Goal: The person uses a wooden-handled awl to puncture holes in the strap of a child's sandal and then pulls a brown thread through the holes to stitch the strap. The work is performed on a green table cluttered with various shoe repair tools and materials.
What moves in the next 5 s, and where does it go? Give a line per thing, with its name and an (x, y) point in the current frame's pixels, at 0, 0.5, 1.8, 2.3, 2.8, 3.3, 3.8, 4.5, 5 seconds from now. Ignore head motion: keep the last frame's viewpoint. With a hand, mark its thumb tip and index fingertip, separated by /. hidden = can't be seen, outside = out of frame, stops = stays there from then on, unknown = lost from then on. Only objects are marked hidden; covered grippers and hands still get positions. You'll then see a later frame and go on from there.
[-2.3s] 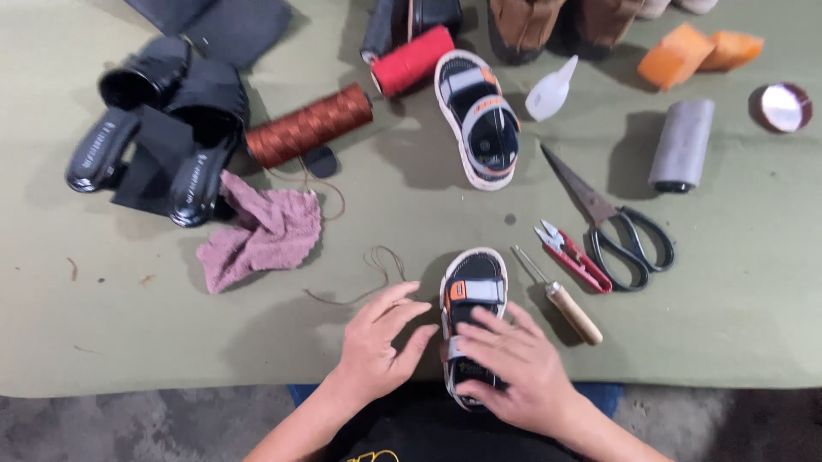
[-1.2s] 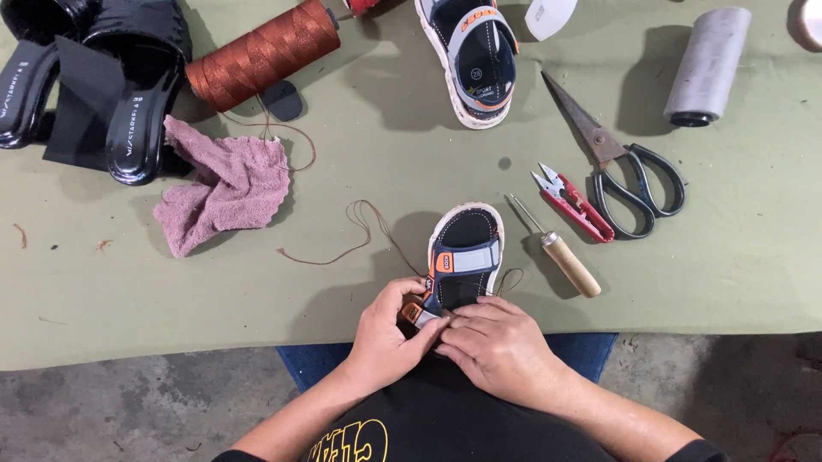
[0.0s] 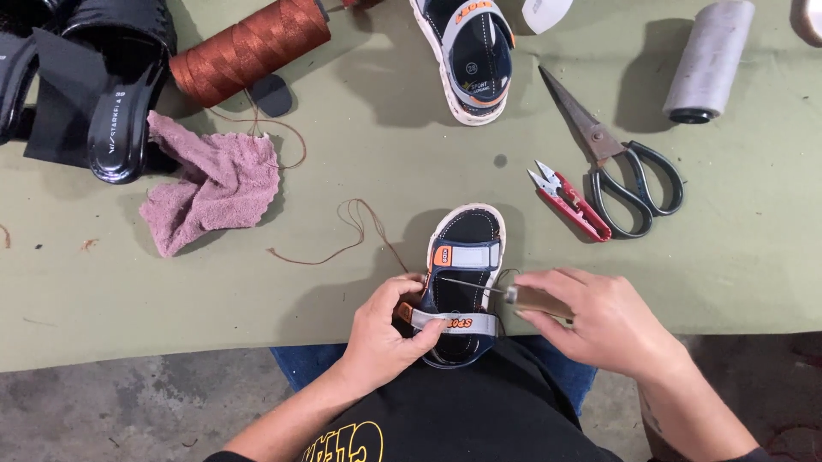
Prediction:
wooden-handled awl: (516, 296) (503, 289) (501, 289) (502, 287) (496, 280) (488, 281) stops
left hand: (441, 326)/(424, 292) (443, 326)/(424, 294) (441, 324)/(425, 292) (426, 303)/(426, 243) (435, 312)/(439, 244) (437, 308)/(442, 243) (440, 316)/(444, 246) (417, 286)/(416, 276) (412, 263)/(414, 266)
right hand: (526, 312)/(520, 280) (512, 303)/(507, 275) (511, 302)/(507, 275) (509, 298)/(500, 279) (500, 295)/(494, 272) (496, 293)/(485, 265) (489, 294)/(476, 270) (501, 296)/(484, 272) (501, 299)/(486, 278)

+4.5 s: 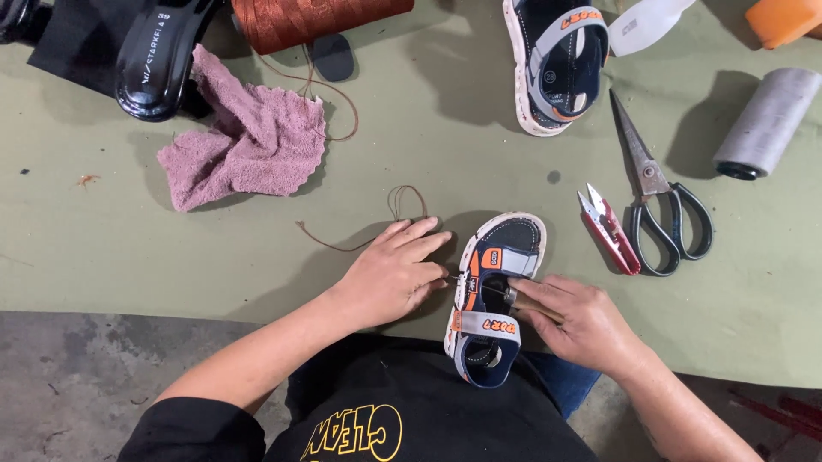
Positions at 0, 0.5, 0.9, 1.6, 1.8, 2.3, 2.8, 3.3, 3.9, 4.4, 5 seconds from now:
navy, grey and orange child's sandal: (492, 299) (492, 301) (494, 299) (481, 317) (479, 319) (471, 322) (469, 330) (473, 339) (470, 334) (468, 291) (503, 295)
wooden-handled awl: (519, 299) (518, 298) (520, 303) (503, 322) (503, 326) (492, 332) (494, 349) (495, 366) (511, 367) (521, 322) (518, 315)
length of brown thread: (397, 203) (399, 204) (400, 199) (394, 224) (394, 224) (394, 224) (394, 224) (394, 224) (385, 255) (494, 290) (461, 274)
left hand: (443, 284)/(441, 274) (443, 261)/(443, 264) (434, 256)/(429, 258) (461, 316)/(464, 270) (467, 335)/(484, 293) (460, 328)/(482, 312) (458, 338)/(475, 326) (458, 352)/(476, 336) (445, 345)/(467, 338) (420, 290)/(414, 277) (452, 278)/(458, 277)
right hand: (527, 310)/(514, 283) (527, 313)/(515, 289) (522, 317)/(515, 286) (502, 336)/(501, 307) (501, 340)/(500, 309) (493, 349)/(480, 314) (500, 365)/(478, 335) (504, 382)/(485, 344) (518, 383)/(508, 348) (526, 341)/(522, 304) (521, 334)/(520, 295)

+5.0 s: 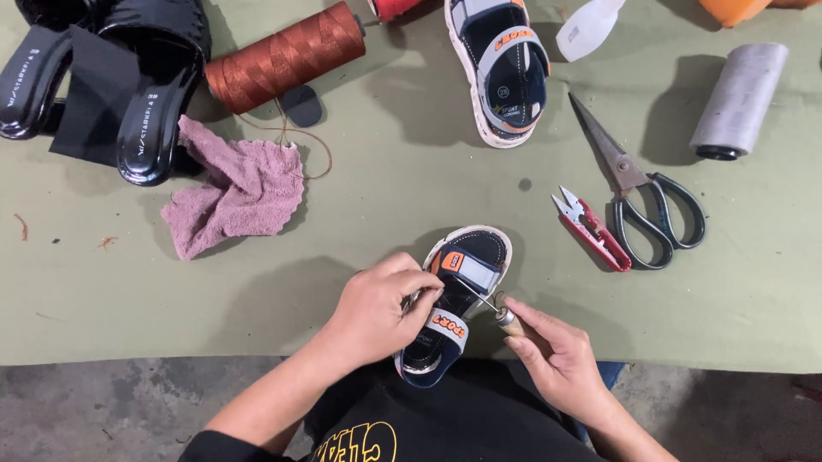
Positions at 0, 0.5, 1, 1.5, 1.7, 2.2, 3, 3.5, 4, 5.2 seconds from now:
navy, grey and orange child's sandal: (452, 303) (451, 321) (451, 321) (451, 321) (451, 321) (451, 321) (457, 321) (446, 319) (443, 316) (439, 310)
wooden-handled awl: (509, 321) (508, 327) (510, 328) (490, 326) (514, 334) (578, 292) (578, 301) stops
length of brown thread: (444, 286) (455, 287) (456, 286) (429, 295) (430, 303) (491, 303) (444, 282) (443, 280) (443, 278) (462, 284)
left hand: (432, 291)/(439, 289) (454, 291)/(447, 287) (449, 286)/(444, 292) (421, 296)/(413, 308) (422, 300)/(411, 314) (428, 300)/(421, 306) (436, 298)/(427, 303) (427, 299)/(423, 300) (427, 297)/(422, 297) (422, 295)/(442, 294)
right hand: (512, 340)/(509, 301) (511, 345)/(507, 306) (512, 348)/(511, 308) (492, 344)/(488, 307) (516, 353)/(511, 312) (579, 308)/(584, 280) (437, 295)/(436, 289) (433, 302)/(437, 294) (442, 296)/(451, 300) (472, 294)/(469, 284)

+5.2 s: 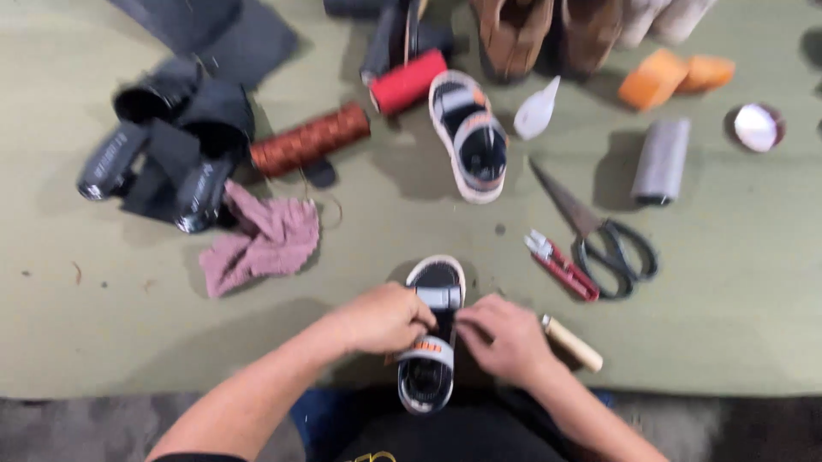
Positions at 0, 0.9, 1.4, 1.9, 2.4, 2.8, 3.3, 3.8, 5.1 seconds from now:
navy, grey and orange child's sandal: (430, 334) (432, 334) (433, 333) (432, 334) (432, 334) (435, 334) (447, 340) (451, 341) (433, 309)
length of brown thread: (452, 321) (460, 334) (445, 334) (449, 316) (438, 312) (411, 318) (418, 333) (386, 321) hidden
left hand: (416, 327)/(435, 329) (425, 330)/(439, 329) (423, 333)/(438, 334) (421, 315)/(431, 318) (414, 298)/(423, 289) (399, 345)/(411, 316) (407, 331)/(411, 333) (352, 311)/(359, 314) (405, 321)/(413, 307)
right hand: (460, 326)/(457, 318) (467, 332)/(469, 332) (456, 335)/(452, 336) (466, 328)/(463, 319) (463, 312)/(456, 329) (432, 406)/(429, 337) (473, 373)/(496, 375) (471, 375)/(496, 378) (458, 329)/(440, 328)

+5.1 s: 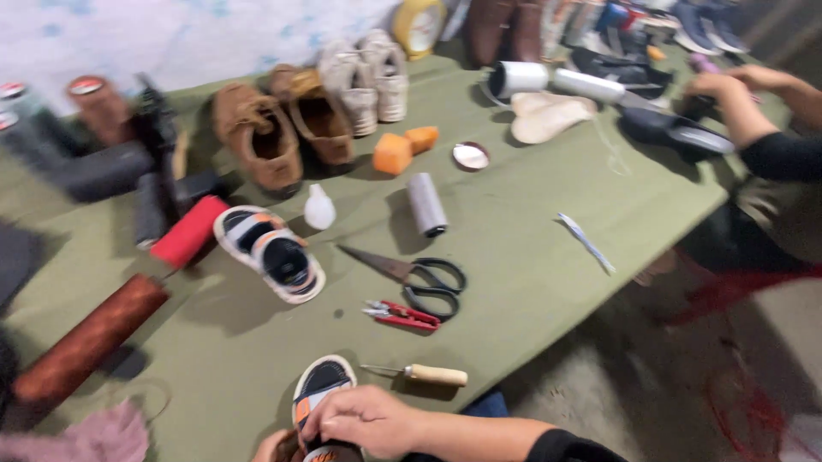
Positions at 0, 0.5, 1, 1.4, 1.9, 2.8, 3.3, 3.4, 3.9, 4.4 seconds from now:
navy, grey and orange child's sandal: (326, 413) (326, 411) (325, 409) (339, 422) (339, 422) (339, 426) (332, 432) (333, 432) (333, 429) (362, 418)
wooden-handled awl: (417, 372) (417, 372) (417, 372) (417, 372) (417, 372) (440, 358) (486, 322) (507, 310) (399, 412) (388, 437)
right hand: (324, 425)/(311, 435) (315, 423)/(322, 434) (315, 430)/(317, 435) (347, 399)/(354, 408) (433, 350)/(432, 357) (442, 377)/(436, 351) (502, 313)/(487, 291) (529, 297)/(510, 273) (388, 433)/(384, 407) (384, 449)/(366, 446)

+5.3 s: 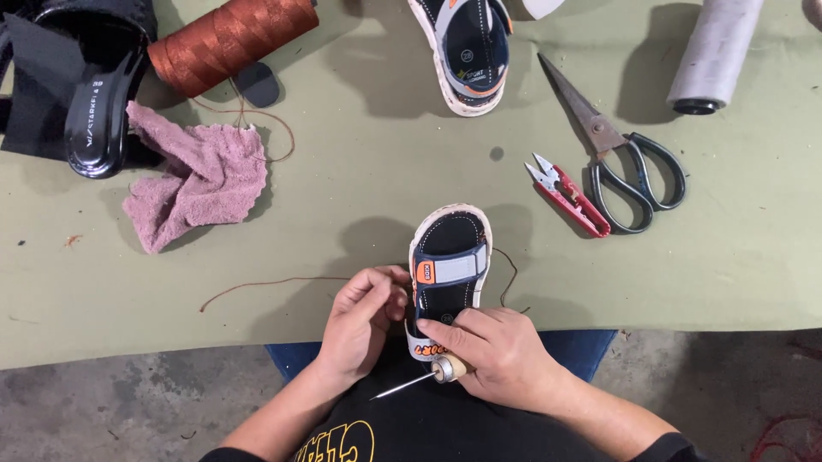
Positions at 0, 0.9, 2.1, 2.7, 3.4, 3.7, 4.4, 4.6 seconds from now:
wooden-handled awl: (443, 371) (452, 363) (491, 282) (484, 283) (474, 279) stops
length of brown thread: (321, 278) (323, 277) (295, 271) stops
left hand: (388, 281)/(386, 300) (401, 277)/(402, 293) (418, 298)/(410, 247) (420, 296)/(420, 235) (422, 297)/(421, 234) (422, 296)/(421, 233) (423, 299)/(413, 232) (406, 287)/(399, 251)
right hand: (443, 345)/(423, 324) (450, 346)/(432, 318) (498, 296)/(488, 269) (492, 296)/(484, 268) (482, 290)/(471, 268) stops

